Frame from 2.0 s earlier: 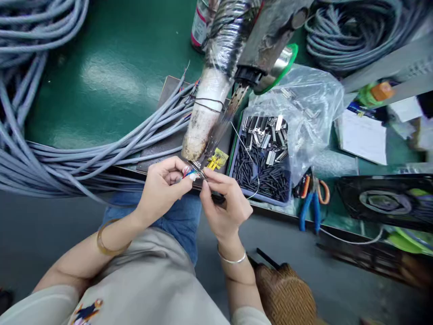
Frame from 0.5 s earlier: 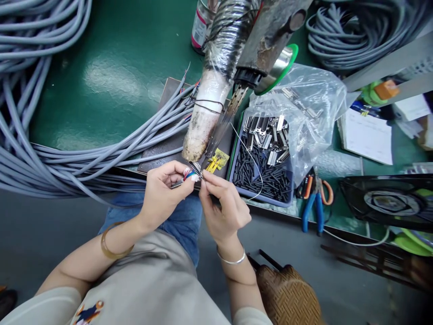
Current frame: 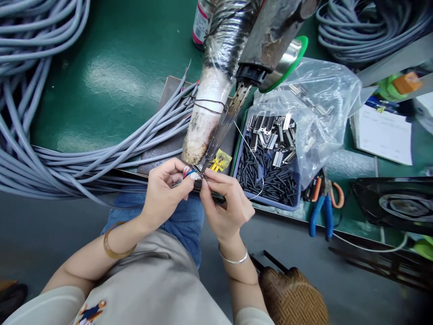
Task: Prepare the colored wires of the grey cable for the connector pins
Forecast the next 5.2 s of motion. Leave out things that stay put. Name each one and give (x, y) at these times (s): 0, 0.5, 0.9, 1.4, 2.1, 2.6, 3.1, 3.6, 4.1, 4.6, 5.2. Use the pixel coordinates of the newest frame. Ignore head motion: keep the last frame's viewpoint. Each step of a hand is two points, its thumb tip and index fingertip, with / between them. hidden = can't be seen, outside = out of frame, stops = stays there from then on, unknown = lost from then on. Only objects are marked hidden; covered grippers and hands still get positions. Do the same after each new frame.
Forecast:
grey cable with metal multi-pin connector: (192, 172) (193, 176) (196, 203) (198, 198) (198, 197) (196, 193) (196, 179) (198, 174) (197, 171) (196, 173) (188, 253)
thin silver solder wire: (258, 165) (258, 168) (259, 169) (249, 185) (251, 186) (255, 188) (252, 176) (257, 167) (257, 165) (254, 167) (289, 190)
left hand: (203, 177)/(190, 179) (204, 184)/(191, 183) (203, 211)/(202, 216) (192, 210)/(190, 200) (194, 210)/(189, 209) (193, 201)/(189, 201) (191, 188)/(189, 190) (194, 180)/(191, 181) (195, 179)/(189, 179) (194, 179)/(189, 181) (172, 267)/(192, 255)
right hand: (203, 181)/(204, 187) (200, 188)/(200, 196) (209, 194)/(212, 197) (205, 212)/(207, 221) (217, 207)/(219, 210) (205, 206)/(202, 207) (206, 191)/(204, 198) (205, 184)/(206, 188) (204, 183)/(204, 189) (201, 188)/(200, 195) (289, 245)/(277, 225)

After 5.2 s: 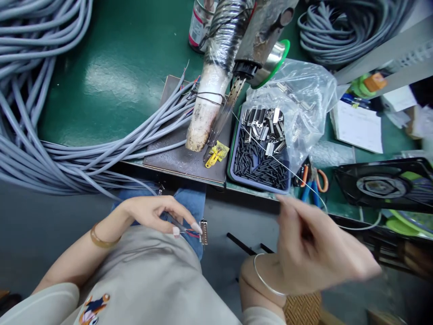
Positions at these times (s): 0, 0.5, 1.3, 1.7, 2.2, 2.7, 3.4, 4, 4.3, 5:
grey cable with metal multi-pin connector: (196, 232) (209, 228) (210, 180) (211, 182) (208, 186) (204, 183) (201, 181) (198, 171) (202, 164) (201, 160)
thin silver solder wire: (281, 163) (243, 166) (243, 166) (243, 166) (241, 165) (240, 165) (242, 164) (242, 161) (243, 157) (242, 153)
small black heat-shrink sleeve: hidden (255, 161) (216, 192) (213, 192) hidden hidden hidden hidden hidden hidden
left hand: (182, 245)/(199, 234) (194, 236)/(196, 235) (210, 192)/(207, 189) (207, 194)/(207, 191) (204, 203)/(206, 206) (203, 194)/(197, 192) (199, 189)/(195, 190) (203, 178)/(190, 177) (201, 169)/(195, 169) (200, 167)/(195, 167)
right hand: (283, 213)/(272, 199) (254, 163)/(252, 161) (225, 194)/(219, 192) (217, 194)/(213, 197) (216, 190)/(213, 178) (208, 196)/(203, 191) (204, 194)/(200, 188) (212, 183)/(213, 183) (211, 177)/(214, 180) (210, 173)/(210, 173)

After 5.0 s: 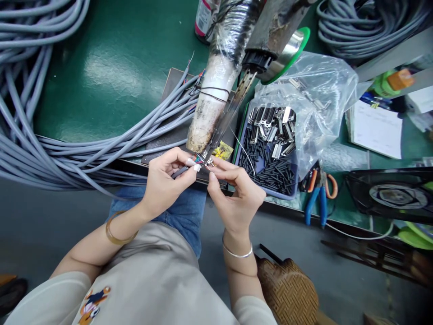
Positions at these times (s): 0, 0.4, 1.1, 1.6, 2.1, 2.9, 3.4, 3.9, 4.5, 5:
grey cable with metal multi-pin connector: (202, 162) (201, 161) (200, 163) (201, 171) (198, 199) (189, 199) (188, 200) hidden hidden hidden
grey cable with exposed colored wires: hidden hidden hidden hidden hidden hidden hidden (155, 102) (111, 108) hidden
thin silver solder wire: (247, 156) (247, 157) (245, 157) (246, 157) (242, 169) (240, 184) (234, 182) (244, 181) (260, 188) (286, 189)
left hand: (200, 168)/(194, 168) (201, 167)/(193, 168) (199, 169)/(192, 170) (199, 179)/(203, 177) (202, 197)/(193, 199) (188, 195)/(183, 198) (188, 201)/(184, 199) (167, 174)/(168, 178) (113, 140)/(119, 137) outside/(272, 312)
right hand: (211, 175)/(210, 176) (211, 171)/(209, 172) (207, 172)/(207, 178) (211, 176)/(210, 181) (207, 185)/(207, 190) (220, 202)/(219, 204) (234, 206)/(233, 207) (248, 223)/(241, 206) (262, 222)/(261, 214) unknown

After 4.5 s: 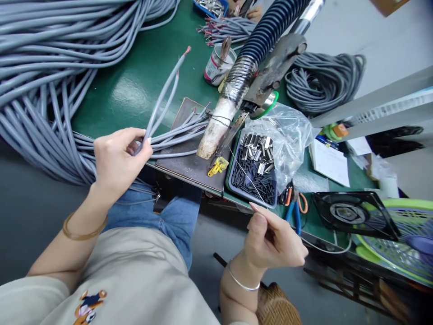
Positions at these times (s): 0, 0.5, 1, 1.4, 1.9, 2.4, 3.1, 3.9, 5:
grey cable with exposed colored wires: (154, 117) (273, 259) (193, 182) (197, 182) (198, 185) (199, 184) (200, 186) (200, 191) (202, 189)
thin silver solder wire: (253, 185) (271, 187) (242, 182) (233, 170) (231, 170) stops
left hand: (146, 140)/(150, 138) (249, 288)/(263, 256) (196, 184)/(195, 180) (205, 190)/(198, 186) (206, 193)/(200, 189) (205, 191)/(200, 190) (202, 190)/(203, 192) (201, 195)/(201, 197) (201, 193)/(205, 195)
right hand: (254, 211)/(254, 202) (361, 231)/(328, 216) (260, 210)/(249, 201) (208, 185)/(204, 183) (206, 186)/(203, 188) (210, 186)/(209, 188) (206, 187)/(205, 188) (203, 191)/(206, 193) (209, 190)/(209, 194)

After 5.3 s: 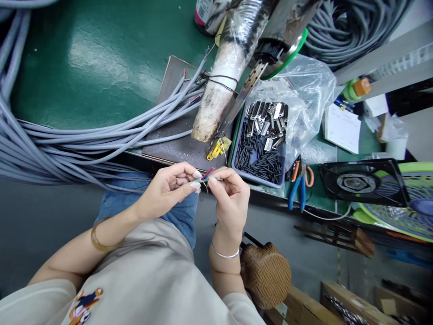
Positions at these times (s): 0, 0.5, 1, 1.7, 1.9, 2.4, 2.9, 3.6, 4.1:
thin silver solder wire: (225, 153) (230, 155) (228, 154) (230, 156) (229, 155) (231, 155) (250, 155) (226, 154) (225, 155)
left hand: (208, 186)/(201, 182) (208, 186)/(201, 181) (207, 186)/(202, 182) (208, 183)/(199, 181) (209, 182)/(207, 178) (204, 182)/(199, 183) (207, 178)/(198, 179) (212, 189)/(197, 188) (209, 180)/(192, 180)
right hand: (207, 178)/(208, 182) (208, 176)/(205, 178) (207, 176)/(204, 178) (207, 177)/(203, 180) (207, 177)/(205, 178) (219, 178)/(210, 175) (245, 192)/(232, 172) (226, 175)/(224, 188) (206, 177)/(202, 181)

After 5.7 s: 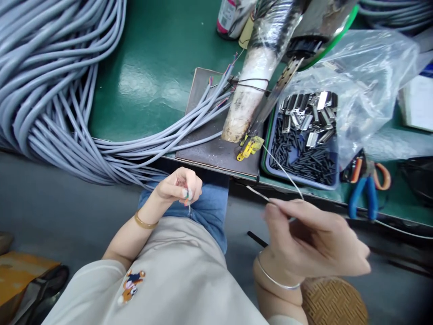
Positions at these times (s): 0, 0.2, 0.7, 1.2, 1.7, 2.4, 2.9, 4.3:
grey cable with exposed colored wires: (187, 193) (195, 187) (216, 193) (223, 196) (229, 200) (224, 192) (229, 199) (230, 193)
thin silver solder wire: (284, 172) (296, 182) (280, 176) (276, 176) (286, 178) (276, 171) (265, 171) (268, 168)
left hand: (186, 193)/(181, 194) (196, 188)/(189, 188) (224, 197)/(209, 191) (233, 200)/(217, 197) (235, 211)/(224, 205) (233, 195)/(216, 193) (245, 206)/(224, 203) (235, 194)/(230, 201)
right hand: (252, 206)/(263, 202) (260, 221)/(263, 229) (245, 207)/(241, 203) (236, 204)/(235, 206) (245, 204)/(237, 201) (247, 194)/(241, 190) (242, 195)/(231, 193) (235, 193)/(231, 190)

